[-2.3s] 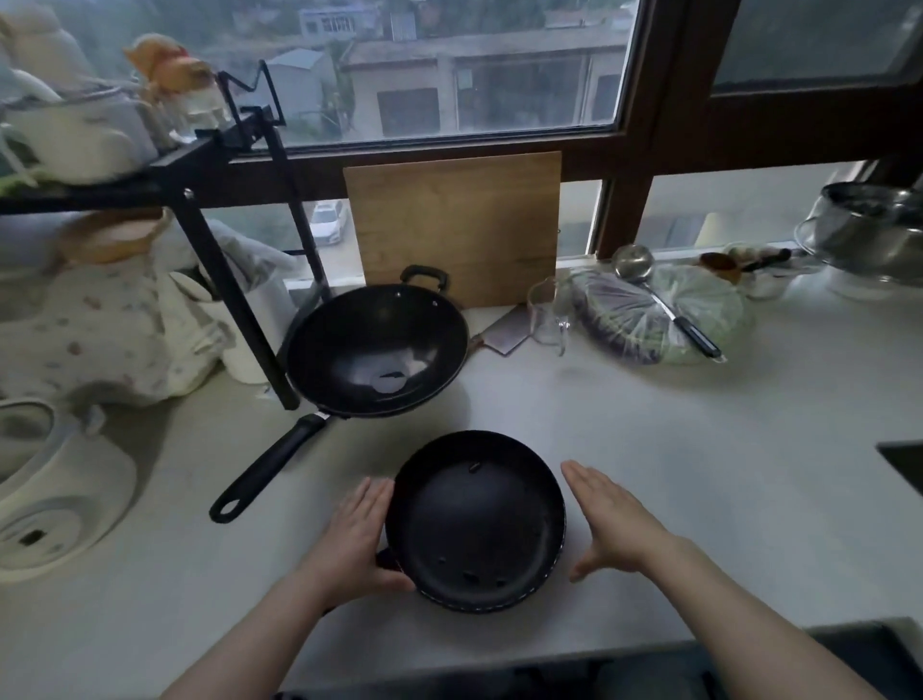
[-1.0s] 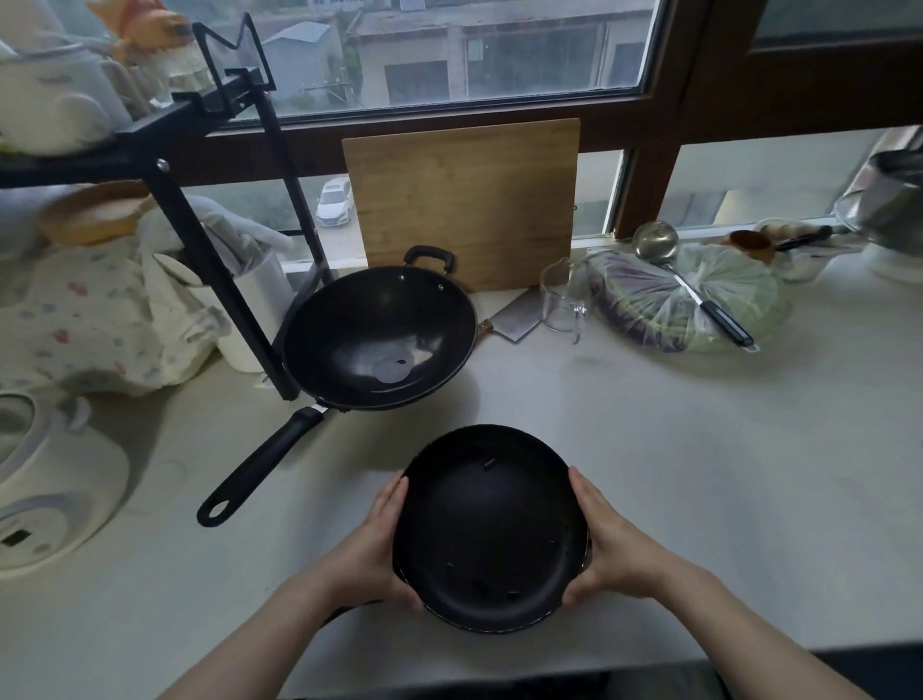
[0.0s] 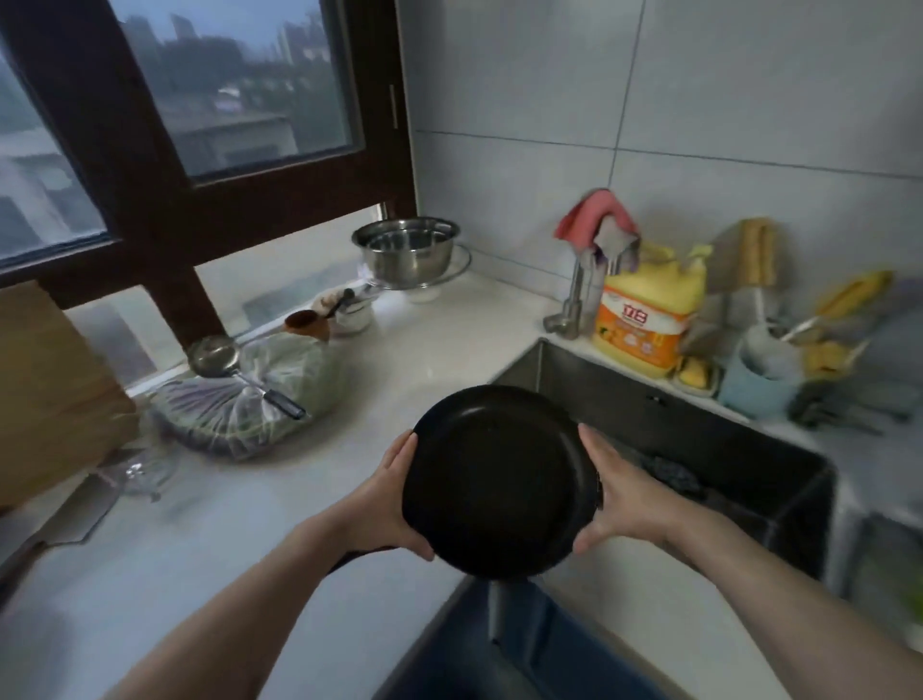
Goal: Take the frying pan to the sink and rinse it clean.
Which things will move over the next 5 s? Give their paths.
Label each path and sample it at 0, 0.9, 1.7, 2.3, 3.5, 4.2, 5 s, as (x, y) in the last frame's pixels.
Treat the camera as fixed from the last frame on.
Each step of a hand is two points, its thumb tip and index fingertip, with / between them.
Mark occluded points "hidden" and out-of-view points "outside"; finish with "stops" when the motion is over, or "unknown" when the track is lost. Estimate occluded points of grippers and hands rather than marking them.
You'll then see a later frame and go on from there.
small black frying pan: (499, 482) (683, 395) (654, 464) (611, 473) (600, 474) stops
left hand: (440, 558)/(426, 423) (611, 421)/(629, 343) (595, 477)/(615, 409) (556, 488)/(568, 429) (575, 320)/(546, 313) (553, 318)/(548, 322) (556, 495)/(553, 439)
right hand: (568, 543)/(579, 413) (710, 463)/(743, 375) (672, 511)/(731, 471) (627, 518)/(671, 475) (615, 519)/(661, 475) stops

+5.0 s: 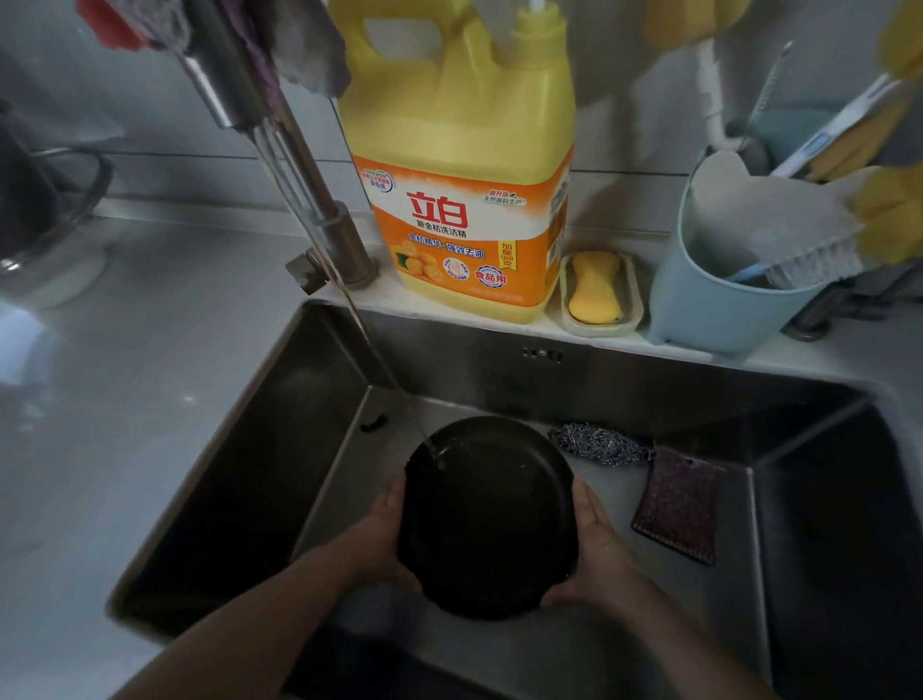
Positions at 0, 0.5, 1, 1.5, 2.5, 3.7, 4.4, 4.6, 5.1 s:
small black frying pan: (487, 517) (477, 510) (480, 472) (444, 476) (432, 479) (664, 152) (440, 453) (388, 469) (392, 399)
left hand: (425, 595)/(402, 465) (392, 568)/(403, 424) (380, 528)/(380, 367) (312, 572)/(326, 398) (271, 566)/(341, 374) (445, 397)/(158, 128) (315, 577)/(301, 364) (219, 578)/(290, 382) (306, 539)/(221, 320)
right hand: (530, 598)/(584, 468) (533, 597)/(562, 468) (538, 600)/(590, 422) (535, 581)/(595, 369) (516, 622)/(585, 394) (791, 347)/outside (558, 601)/(562, 336) (507, 601)/(529, 366) (480, 554)/(552, 292)

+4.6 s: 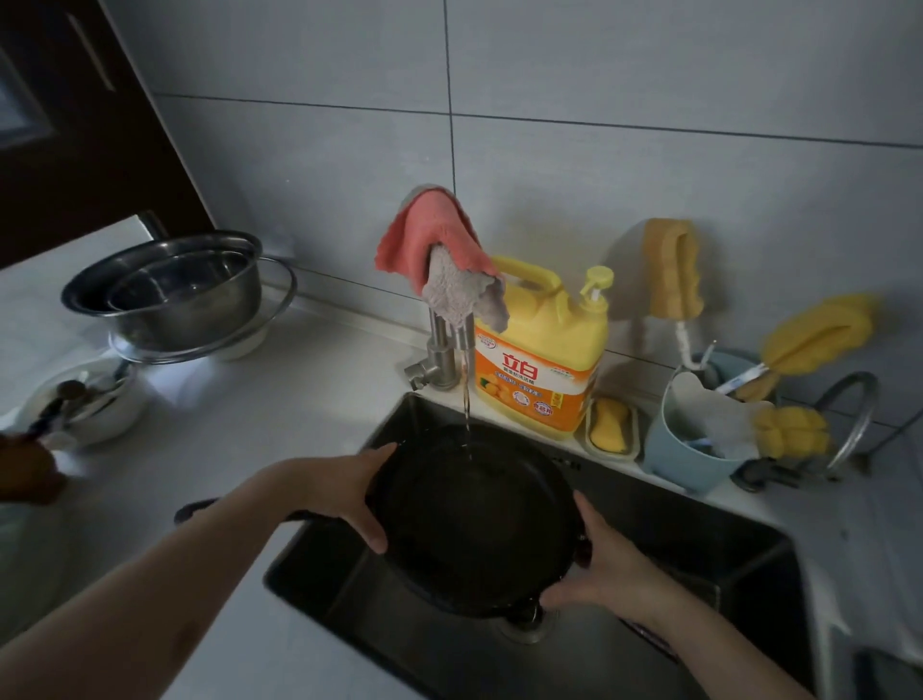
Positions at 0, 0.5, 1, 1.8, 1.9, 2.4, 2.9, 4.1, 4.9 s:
small black frying pan: (476, 520) (488, 478) (473, 528) (576, 446) (596, 428) (656, 382) (568, 512) (535, 481) (480, 488)
left hand: (387, 560)/(415, 454) (421, 552)/(398, 414) (388, 546)/(416, 439) (488, 512)/(427, 409) (500, 497)/(433, 395) (533, 456)/(455, 357) (484, 570)/(472, 427) (442, 531)/(450, 394) (395, 529)/(424, 411)
right hand: (539, 606)/(563, 474) (528, 576)/(584, 437) (524, 634)/(552, 507) (646, 523)/(735, 433) (666, 508)/(764, 419) (716, 483)/(817, 375) (637, 634)/(656, 463) (581, 615)/(636, 454) (520, 603)/(576, 463)

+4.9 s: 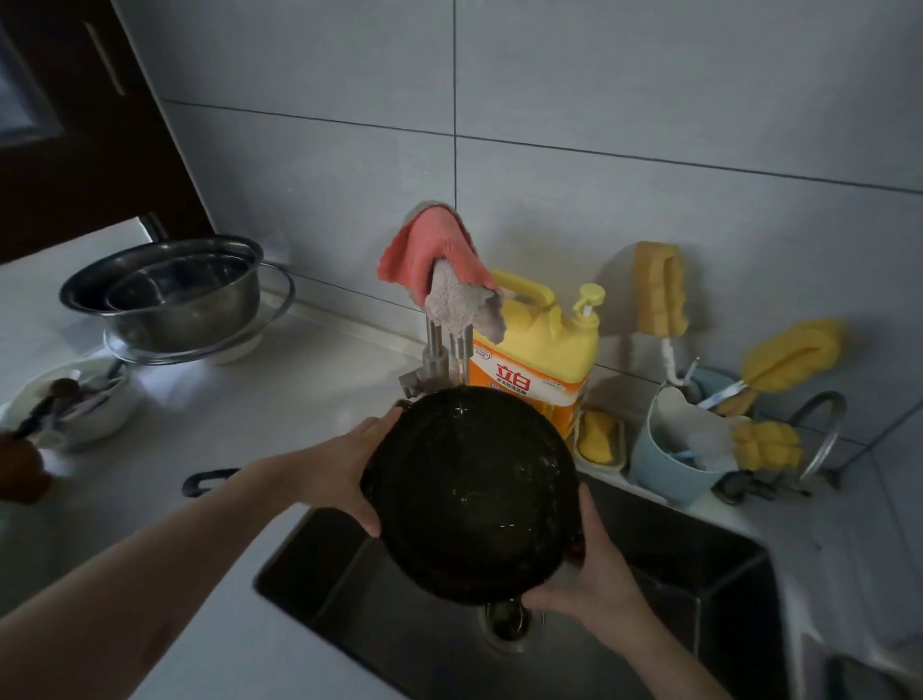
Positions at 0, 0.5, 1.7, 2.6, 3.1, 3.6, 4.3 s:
small black frying pan: (473, 494) (554, 490) (465, 466) (512, 449) (455, 450) (450, 451) (501, 457)
left hand: (390, 532)/(421, 417) (465, 550)/(435, 438) (402, 529)/(357, 439) (443, 501)/(406, 416) (394, 515)/(351, 423) (391, 503)/(343, 426) (438, 522)/(398, 424)
right hand: (511, 605)/(566, 471) (600, 586)/(679, 472) (529, 536)/(572, 433) (567, 533)/(613, 426) (514, 518)/(556, 415) (510, 517)/(549, 417) (558, 535)/(604, 428)

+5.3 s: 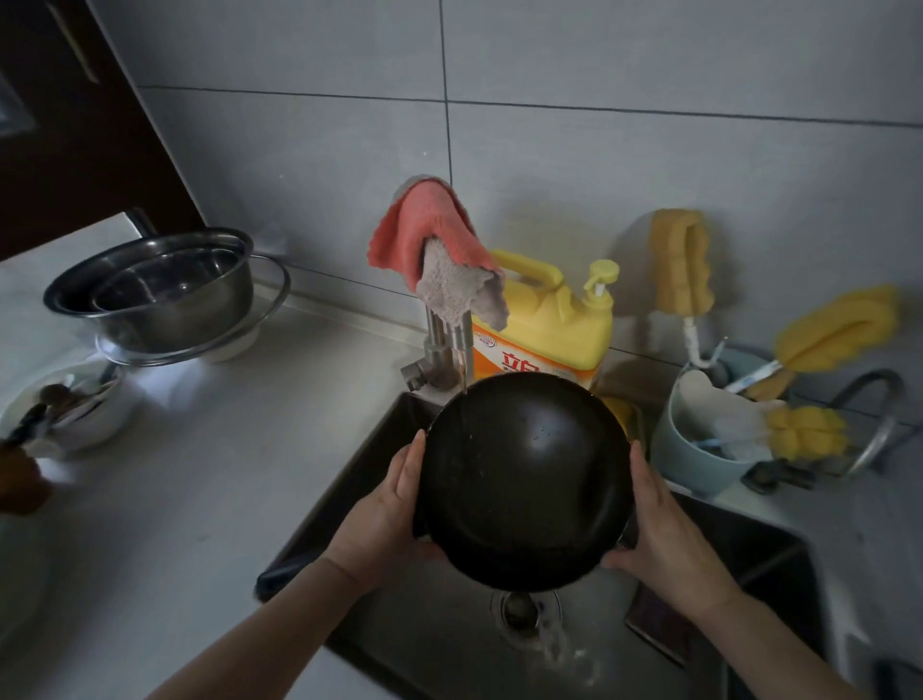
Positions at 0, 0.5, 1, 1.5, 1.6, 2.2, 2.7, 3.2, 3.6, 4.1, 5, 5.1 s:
small black frying pan: (525, 481) (510, 548) (452, 508) (533, 491) (545, 524) (481, 495) (594, 488) (659, 412) (558, 491) (462, 464) (515, 447) (502, 450)
left hand: (463, 555)/(426, 429) (415, 584)/(440, 477) (365, 526)/(414, 409) (459, 581)/(447, 432) (443, 586)/(463, 459) (398, 548)/(405, 400) (494, 560)/(445, 433) (517, 495)/(449, 357) (468, 563)/(408, 438) (394, 560)/(349, 435) (427, 520)/(394, 415) (426, 524)/(386, 418)
right hand: (587, 557)/(647, 434) (603, 627)/(574, 510) (498, 631)/(524, 499) (622, 576)/(609, 415) (641, 594)/(614, 447) (531, 609)/(578, 460) (654, 582)/(751, 466) (741, 516)/(884, 390) (631, 590)/(718, 466) (531, 523)/(586, 430) (578, 522)/(636, 415) (566, 518)/(628, 422)

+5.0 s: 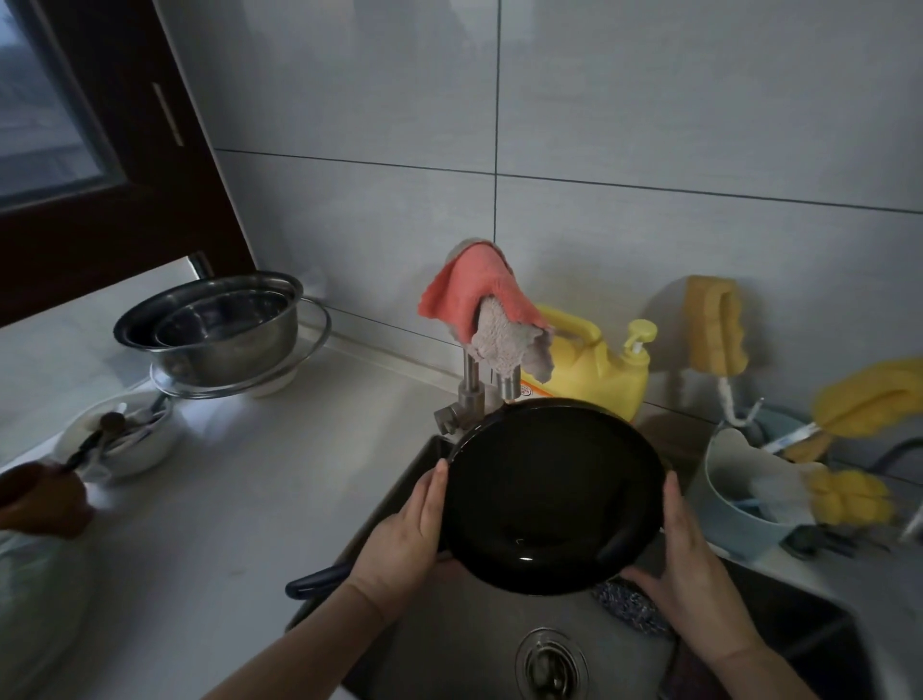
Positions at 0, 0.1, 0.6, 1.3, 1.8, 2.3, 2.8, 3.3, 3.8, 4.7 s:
small black frying pan: (554, 497) (541, 499) (526, 553) (525, 564) (590, 549) (562, 549) (570, 520) (604, 484) (628, 476) (647, 680)
left hand: (463, 568)/(436, 458) (462, 571)/(428, 461) (453, 613)/(445, 473) (434, 584)/(487, 462) (510, 628)/(485, 475) (476, 601)/(497, 456) (485, 588)/(463, 446) (483, 544)/(446, 438) (486, 541)/(443, 428) outside/(571, 562)
right hand: (615, 578)/(676, 471) (603, 573)/(669, 477) (595, 652)/(597, 505) outside/(600, 569) (688, 653)/(686, 481) (625, 675)/(652, 515) (634, 630)/(725, 513) (674, 577)/(784, 484) (699, 575)/(841, 486) outside/(786, 676)

